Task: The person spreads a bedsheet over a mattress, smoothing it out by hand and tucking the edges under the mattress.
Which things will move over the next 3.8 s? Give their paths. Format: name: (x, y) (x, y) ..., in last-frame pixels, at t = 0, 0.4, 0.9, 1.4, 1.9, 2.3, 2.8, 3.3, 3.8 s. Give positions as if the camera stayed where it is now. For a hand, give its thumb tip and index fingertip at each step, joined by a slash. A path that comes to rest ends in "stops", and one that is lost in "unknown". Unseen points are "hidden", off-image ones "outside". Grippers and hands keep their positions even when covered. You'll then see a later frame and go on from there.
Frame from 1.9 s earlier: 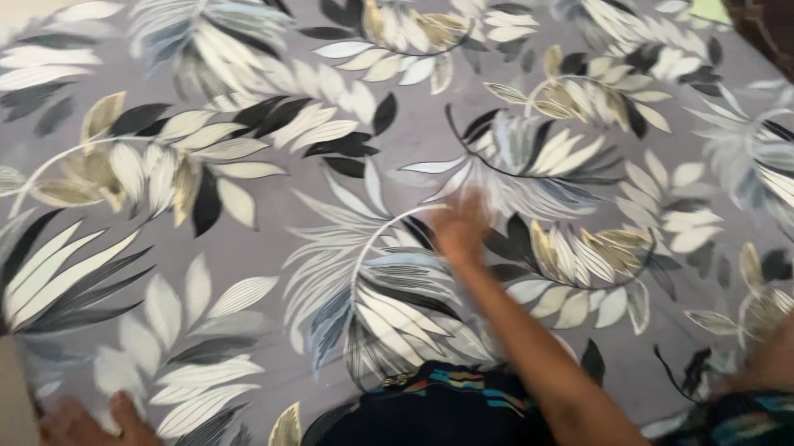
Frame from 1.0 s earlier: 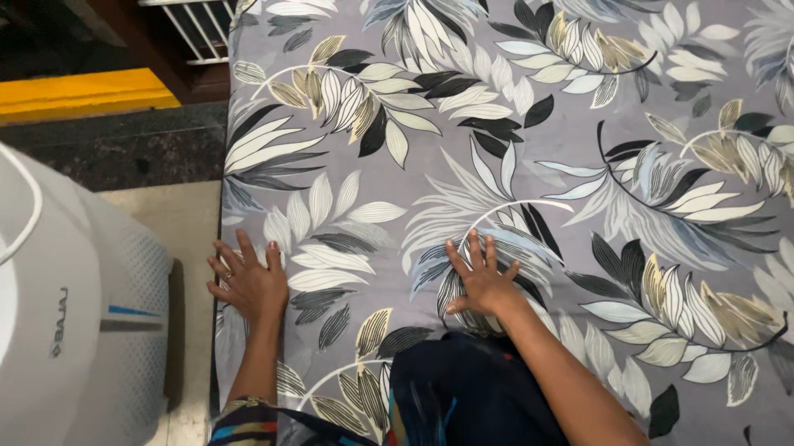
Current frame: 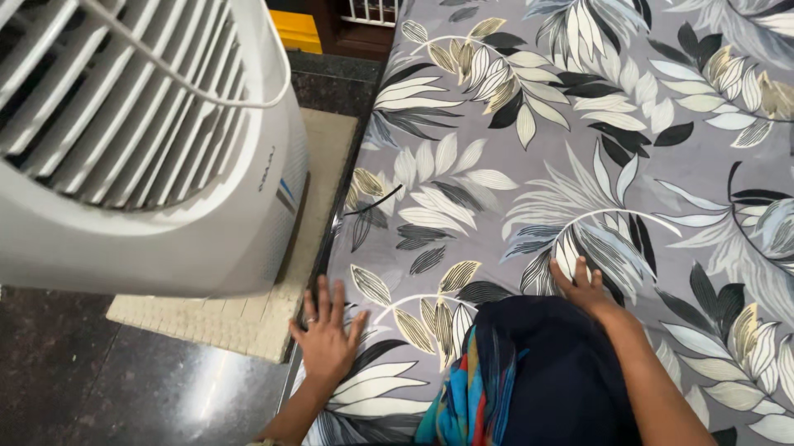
grey leaf-print bedsheet: (577, 204) (566, 216) (566, 225) (609, 206) (624, 201) (617, 192) (615, 179) (623, 190) (616, 191)
left hand: (363, 313)/(339, 280) (392, 393)/(381, 347) (330, 353)/(305, 323) (463, 266)/(460, 238) (386, 211)/(362, 189) (525, 232)/(529, 205) (438, 164)/(421, 136) (464, 163)/(448, 137) (507, 129)/(500, 110)
right hand: (552, 300)/(549, 265) (562, 304)/(559, 268) (548, 300)/(556, 267) (548, 301)/(558, 269) (557, 302)/(543, 274) (558, 303)/(544, 275) (547, 278)/(562, 246) (547, 286)/(566, 228) (547, 289)/(566, 228)

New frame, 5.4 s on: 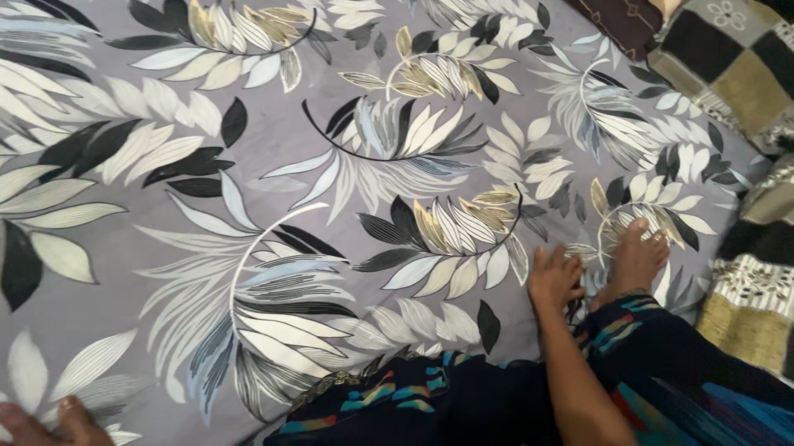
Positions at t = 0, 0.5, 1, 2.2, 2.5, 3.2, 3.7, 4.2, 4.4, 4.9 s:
grey leaf-print bedsheet: (360, 204) (367, 201) (345, 203) (266, 210) (270, 205) (162, 239) (108, 268) (58, 287) (95, 283) (170, 274)
right hand: (535, 250)/(557, 243) (438, 190)/(447, 169) (556, 219)/(581, 211) (299, 277)/(293, 240) (300, 273)/(296, 244) (298, 263)/(292, 230) (91, 156)/(109, 147) (74, 292)/(65, 245) (126, 309)/(117, 262) (122, 315)/(113, 266)

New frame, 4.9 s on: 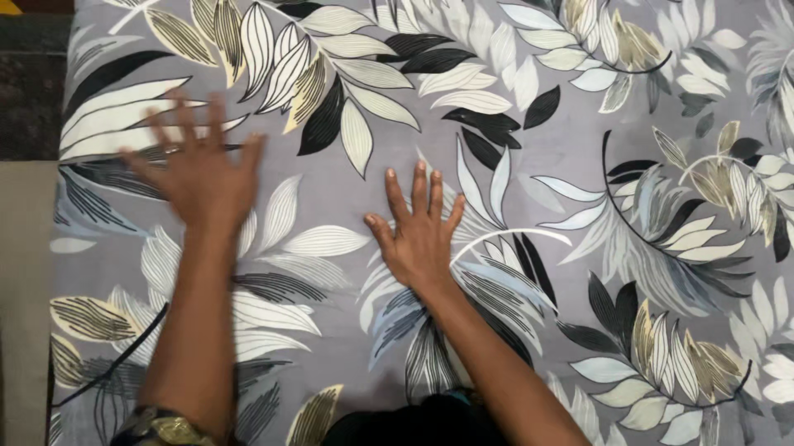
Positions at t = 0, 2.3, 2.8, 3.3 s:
grey leaf-print bedsheet: (428, 211) (568, 241) (568, 242) (611, 245)
right hand: (368, 215)/(390, 169) (665, 393)/(699, 399) (466, 337)/(472, 289) (540, 364)/(566, 324)

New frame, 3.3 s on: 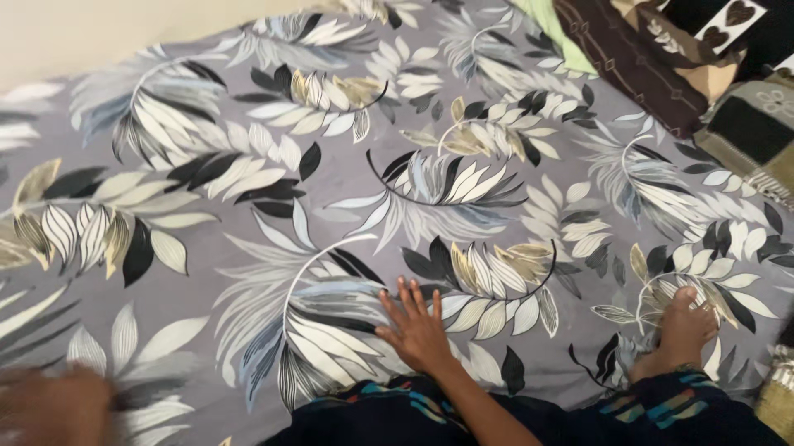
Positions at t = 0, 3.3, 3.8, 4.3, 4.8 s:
grey leaf-print bedsheet: (372, 223) (418, 230) (425, 235) (403, 239) (362, 226)
right hand: (378, 329)/(383, 291) (628, 313)/(662, 315) (539, 333)/(573, 327) (502, 307)/(526, 289) (355, 302)/(365, 262)

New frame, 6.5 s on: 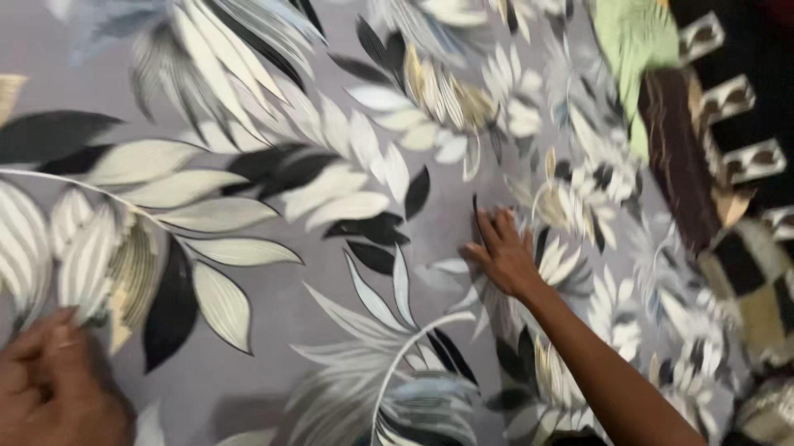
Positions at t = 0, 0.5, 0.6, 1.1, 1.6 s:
grey leaf-print bedsheet: (385, 242) (221, 211) (175, 216) (191, 239) (137, 232)
left hand: (55, 332)/(66, 322) (48, 340)/(53, 324) (24, 346)/(17, 327) outside outside
right hand: (466, 243)/(480, 209) (326, 111)/(360, 88) (125, 90)/(165, 39) (172, 132)/(161, 97) outside

